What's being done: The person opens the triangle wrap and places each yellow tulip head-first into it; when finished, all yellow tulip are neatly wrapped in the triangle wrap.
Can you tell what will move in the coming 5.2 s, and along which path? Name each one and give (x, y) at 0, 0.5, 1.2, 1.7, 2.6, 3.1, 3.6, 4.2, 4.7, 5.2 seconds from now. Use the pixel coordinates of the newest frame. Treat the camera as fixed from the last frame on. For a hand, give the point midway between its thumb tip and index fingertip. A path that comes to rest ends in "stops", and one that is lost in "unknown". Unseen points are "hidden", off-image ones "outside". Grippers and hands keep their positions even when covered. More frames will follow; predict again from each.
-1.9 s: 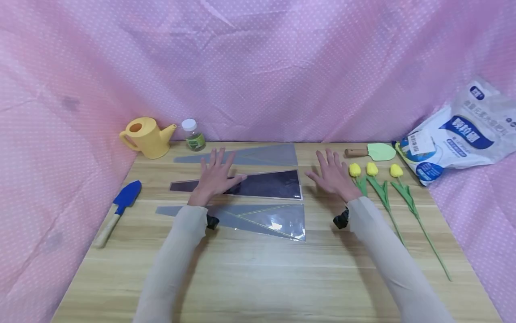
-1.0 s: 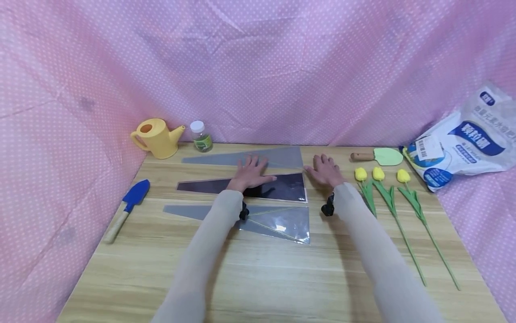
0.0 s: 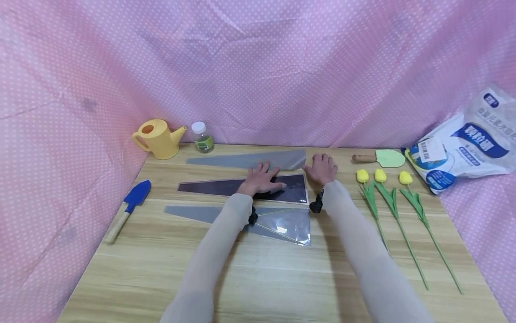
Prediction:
right hand: (308, 163) (304, 150) (297, 141) (293, 144) (290, 150) (290, 153) (291, 155) (293, 158) (297, 164) (296, 164)

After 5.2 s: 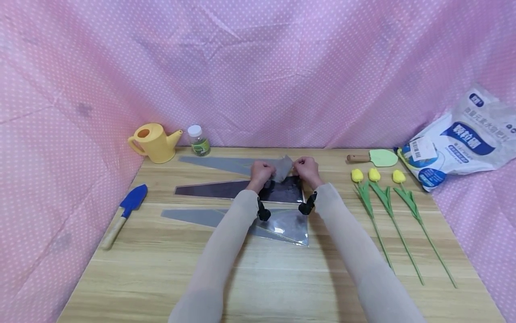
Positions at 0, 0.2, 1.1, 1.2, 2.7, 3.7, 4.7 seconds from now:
right hand: (292, 165) (291, 164) (293, 161) (298, 159) (376, 192) (376, 228) (368, 224)

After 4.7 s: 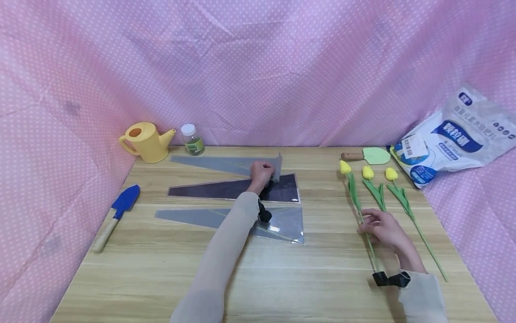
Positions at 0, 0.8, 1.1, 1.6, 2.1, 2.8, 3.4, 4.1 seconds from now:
yellow tulip with green stem: (356, 204) (353, 196) (354, 194) (353, 189) (350, 184) (350, 172) (349, 161) (343, 154)
right hand: (362, 222) (349, 212) (348, 208) (345, 201) (339, 193) (335, 178) (332, 166) (325, 155)

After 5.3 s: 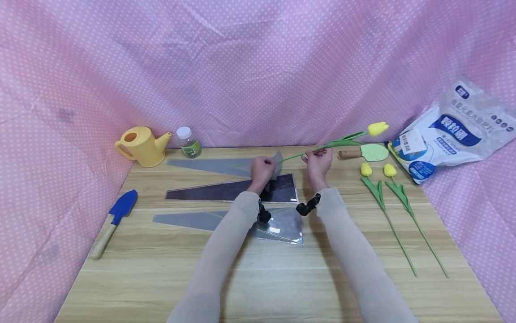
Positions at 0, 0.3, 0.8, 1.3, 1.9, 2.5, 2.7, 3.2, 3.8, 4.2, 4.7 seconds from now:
gray translucent triangle flower wrap: (231, 167) (231, 167) (234, 168) (238, 168) (238, 168) (237, 168) (238, 168) (238, 168) (240, 167) stops
yellow tulip with green stem: (327, 145) (322, 148) (317, 149) (312, 151) (310, 152) (308, 153) (307, 153) (307, 153) (299, 154) (296, 154) (293, 155)
left hand: (271, 164) (274, 162) (277, 161) (280, 160) (281, 160) (280, 160) (280, 161) (280, 161) (282, 159) stops
right hand: (311, 149) (307, 150) (302, 152) (298, 154) (297, 153) (303, 150) (304, 150) (308, 150) (305, 150) (302, 151) (298, 152)

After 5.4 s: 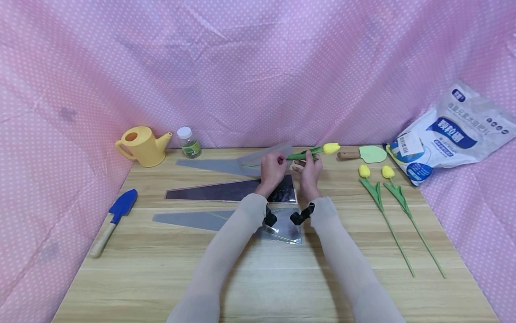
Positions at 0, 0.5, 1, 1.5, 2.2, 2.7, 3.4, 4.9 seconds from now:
yellow tulip with green stem: (290, 157) (287, 159) (284, 160) (279, 158) (274, 158) (270, 159) (274, 160) (272, 163)
left hand: (284, 159) (284, 160) (286, 159) (286, 158) (286, 158) (289, 158) (287, 155) (267, 161)
right hand: (307, 151) (306, 152) (303, 153) (302, 153) (300, 154) (297, 155) (301, 156) (307, 157)

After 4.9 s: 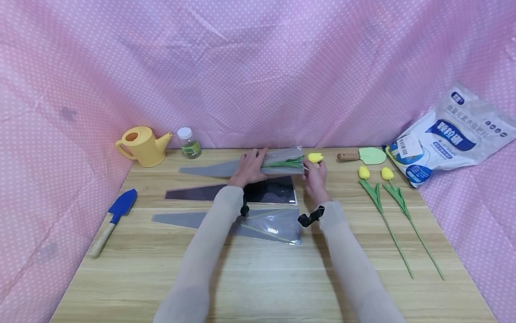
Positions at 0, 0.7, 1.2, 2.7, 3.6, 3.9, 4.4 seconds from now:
gray translucent triangle flower wrap: (247, 167) (246, 167) (247, 167) (239, 166) (235, 164) stops
yellow tulip with green stem: (272, 164) (270, 166) (265, 166) (244, 165) stops
left hand: (267, 162) (267, 163) (268, 162) (261, 160) (256, 158) stops
right hand: (307, 158) (314, 158) (310, 159) (291, 161) stops

